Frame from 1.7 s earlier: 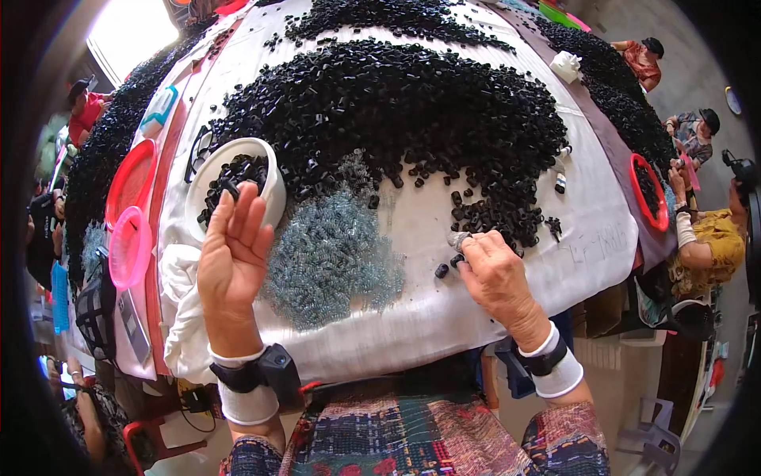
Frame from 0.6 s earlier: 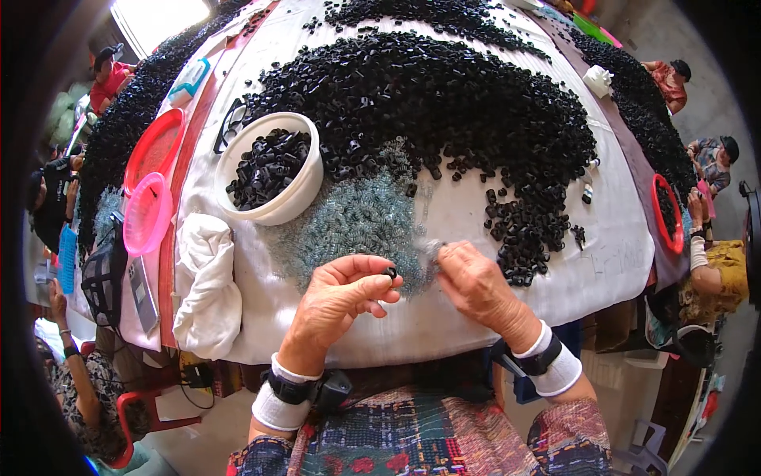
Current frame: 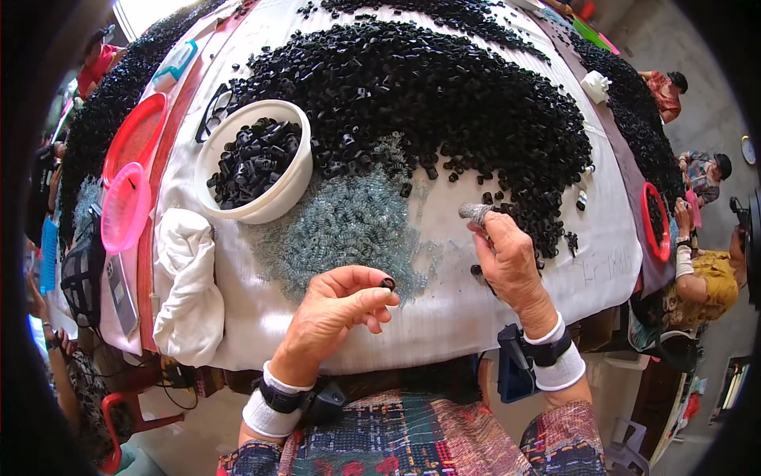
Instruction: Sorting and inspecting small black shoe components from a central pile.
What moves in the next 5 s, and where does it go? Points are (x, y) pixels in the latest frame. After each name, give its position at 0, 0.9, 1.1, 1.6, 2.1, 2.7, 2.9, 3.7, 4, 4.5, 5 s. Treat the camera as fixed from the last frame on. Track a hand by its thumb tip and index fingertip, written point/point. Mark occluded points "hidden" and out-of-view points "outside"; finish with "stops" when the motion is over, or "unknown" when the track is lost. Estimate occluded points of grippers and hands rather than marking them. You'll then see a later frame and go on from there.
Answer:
small black plastic cap: (388, 283) (419, 293) (416, 296) (418, 298) (418, 295) (418, 288) (407, 285) (405, 287) (413, 291) (420, 296) (418, 300)
left hand: (382, 290)/(387, 283) (418, 303)/(416, 286) (415, 307)/(414, 291) (418, 311)/(418, 291) (417, 308)/(418, 289) (416, 299)/(415, 284) (405, 294)/(405, 281) (401, 297)/(401, 283) (410, 301)/(410, 288) (421, 306)/(421, 292) (421, 308)/(416, 294)
right hand: (483, 233)/(475, 214) (444, 301)/(431, 273) (440, 300)/(433, 276) (439, 304)/(434, 280) (438, 297)/(436, 282) (448, 303)/(442, 284) (481, 276)/(478, 256) (492, 229)/(487, 214) (486, 237)/(480, 224) (446, 290)/(445, 274) (441, 303)/(445, 293)

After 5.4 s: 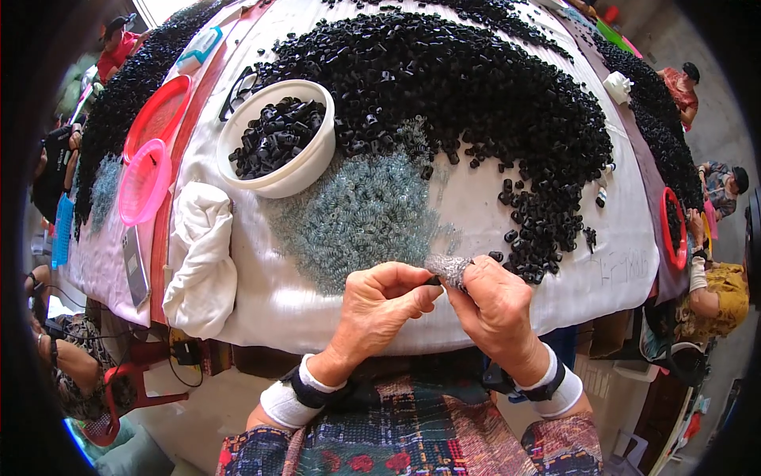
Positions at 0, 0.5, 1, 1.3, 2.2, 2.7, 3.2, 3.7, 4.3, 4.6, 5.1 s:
small black plastic cap: hidden hidden hidden hidden hidden hidden hidden hidden (461, 228) (470, 228) (419, 245)
left hand: (436, 291)/(431, 277) (426, 279)/(428, 275) (438, 278)/(441, 280) (446, 275)/(448, 281) (447, 279)/(452, 284) (443, 282)/(444, 284) (407, 247)/(418, 257) (251, 143)/(276, 133) (364, 227)/(381, 225) (412, 253)/(418, 246) (408, 235)/(418, 230)
right hand: (451, 289)/(455, 275) (440, 286)/(450, 267) (431, 295)/(447, 266) (445, 288)/(454, 262) (446, 284)/(462, 276) (439, 289)/(453, 276) (471, 263)/(482, 244) (504, 219)/(506, 198) (476, 230)/(466, 211) (471, 235)/(467, 208) (481, 230)/(476, 202)

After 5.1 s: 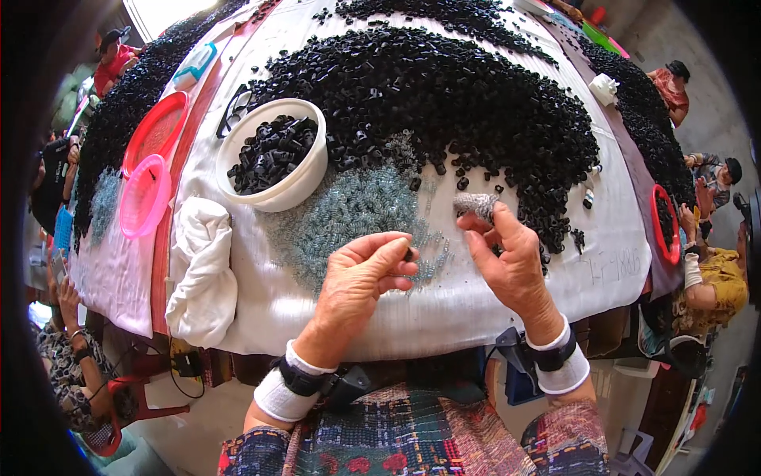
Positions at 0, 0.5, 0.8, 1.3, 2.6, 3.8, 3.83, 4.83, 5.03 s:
small black plastic cap: (409, 253) (401, 259) (409, 264) (426, 269) (432, 286) (446, 271) (447, 271) (437, 273) (434, 276)
left hand: (398, 244)/(409, 240) (397, 265)/(403, 252) (405, 271)/(410, 258) (425, 280)/(424, 268) (438, 291)/(434, 277) (447, 277)/(447, 266) (448, 277)/(448, 267) (437, 284)/(436, 269) (435, 286)/(435, 269)
right hand: (468, 237)/(463, 211) (483, 252)/(475, 238) (465, 258)/(460, 241) (470, 257)/(467, 237) (456, 294)/(446, 277) (468, 266)/(465, 246) (467, 266)/(465, 244) (450, 270)/(447, 252) (453, 275)/(446, 263)

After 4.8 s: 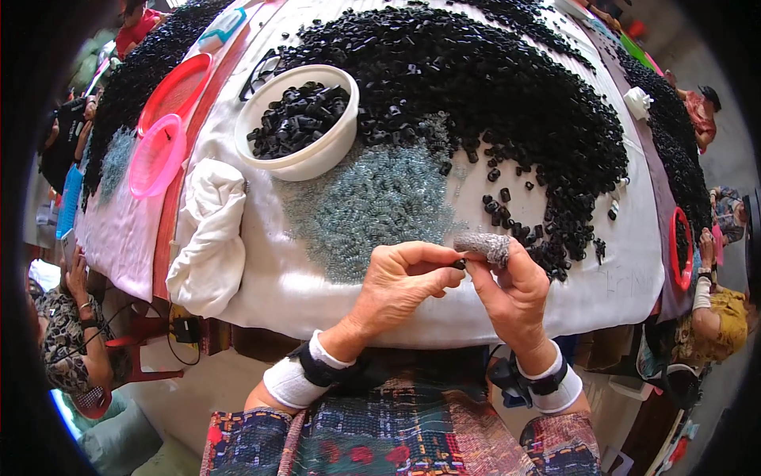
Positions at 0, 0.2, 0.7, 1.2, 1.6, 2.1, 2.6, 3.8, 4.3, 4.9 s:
small black plastic cap: (459, 264) (455, 267) (450, 263) (439, 261) (441, 260) (446, 258) (452, 265) (451, 262) hidden hidden
small black plastic insert: hidden hidden hidden hidden hidden (468, 244) (458, 257) (453, 260) hidden hidden
left hand: (457, 275)/(457, 259) (456, 277)/(456, 260) (446, 273)/(448, 261) (434, 271)/(437, 256) (436, 270)/(439, 257) (443, 271)/(444, 255) (451, 276)/(450, 261) (445, 267)/(448, 263) (451, 275)/(452, 276) (452, 275)/(455, 279)
right hand: (472, 263)/(472, 244) (475, 268)/(471, 255) (492, 266)/(490, 245) (506, 192)/(504, 185) (486, 207)/(479, 184) (474, 242)/(477, 218) (465, 260)/(471, 239) (443, 283)/(460, 253) (445, 287)/(464, 269) (446, 289)/(467, 272)

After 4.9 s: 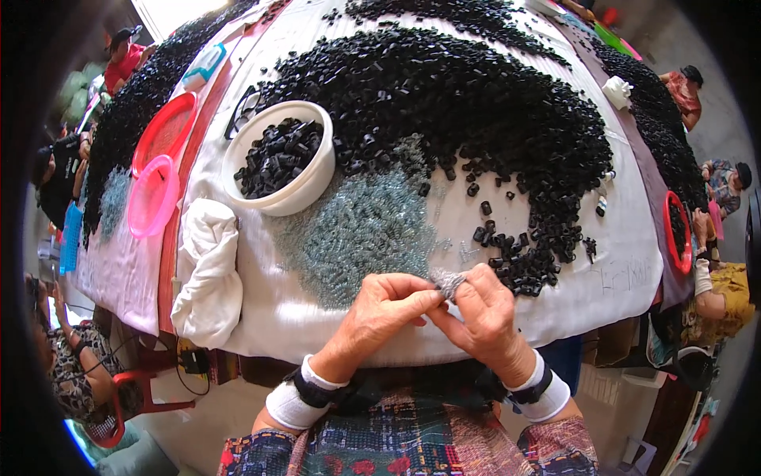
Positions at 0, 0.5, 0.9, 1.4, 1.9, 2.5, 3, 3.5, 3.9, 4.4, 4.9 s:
small black plastic cap: hidden hidden hidden hidden (409, 289) (432, 287) (446, 294) (444, 292) (437, 286) (430, 280) (433, 281)
left hand: (436, 293)/(442, 296) (331, 197)/(354, 198) (271, 160)/(284, 152) (422, 290)/(424, 285) (407, 296)/(409, 286) (429, 294)/(430, 284) (445, 305)/(444, 285) (441, 302)/(443, 285) (433, 296)/(436, 280) (427, 288)/(431, 276) (428, 290)/(431, 279)
right hand: (434, 306)/(451, 289) (484, 243)/(490, 222) (479, 236)/(482, 217) (430, 306)/(427, 278) (482, 264)/(477, 247) (480, 280)/(475, 257) (465, 300)/(467, 285) (464, 297)/(460, 274) (508, 235)/(505, 212) (517, 201)/(511, 184) (480, 274)/(467, 262)

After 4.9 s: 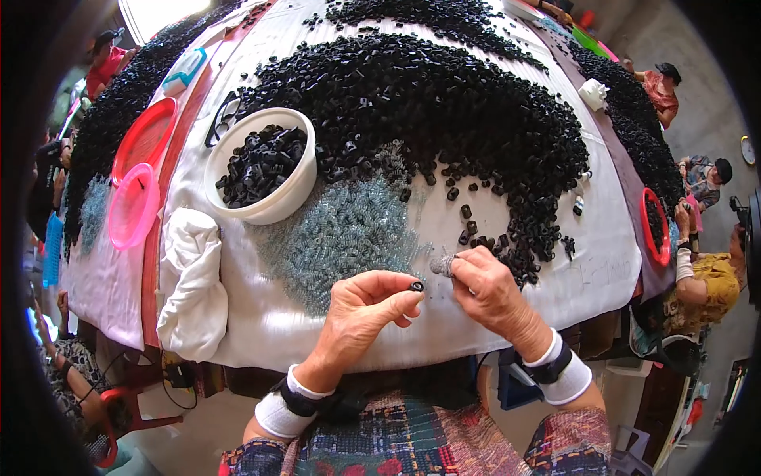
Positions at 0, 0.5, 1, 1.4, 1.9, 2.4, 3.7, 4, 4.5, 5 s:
small black plastic cap: (416, 286) (427, 295) (428, 297) (426, 292) (426, 284) hidden hidden (268, 162) hidden hidden
small black plastic insert: hidden (436, 293) (432, 295) (429, 290) (429, 282) hidden hidden (270, 161) hidden hidden
small black plastic cap: hidden hidden hidden hidden hidden hidden hidden hidden (460, 244) (425, 284)
left hand: (413, 294)/(414, 283) (430, 304)/(429, 289) (426, 308)/(422, 292) (427, 299)/(425, 290) (424, 291)/(426, 288) (421, 288)/(426, 288) (399, 277)/(410, 289) (249, 162)/(286, 169) (321, 219)/(341, 216) (412, 286)/(416, 276)
right hand: (461, 276)/(448, 265) (446, 297)/(444, 276) (441, 291)/(442, 280) (440, 300)/(437, 281) (429, 306)/(441, 268) (419, 304)/(431, 279) (447, 287)/(455, 261) (479, 245)/(482, 223) (471, 248)/(461, 231) (431, 299)/(434, 274)

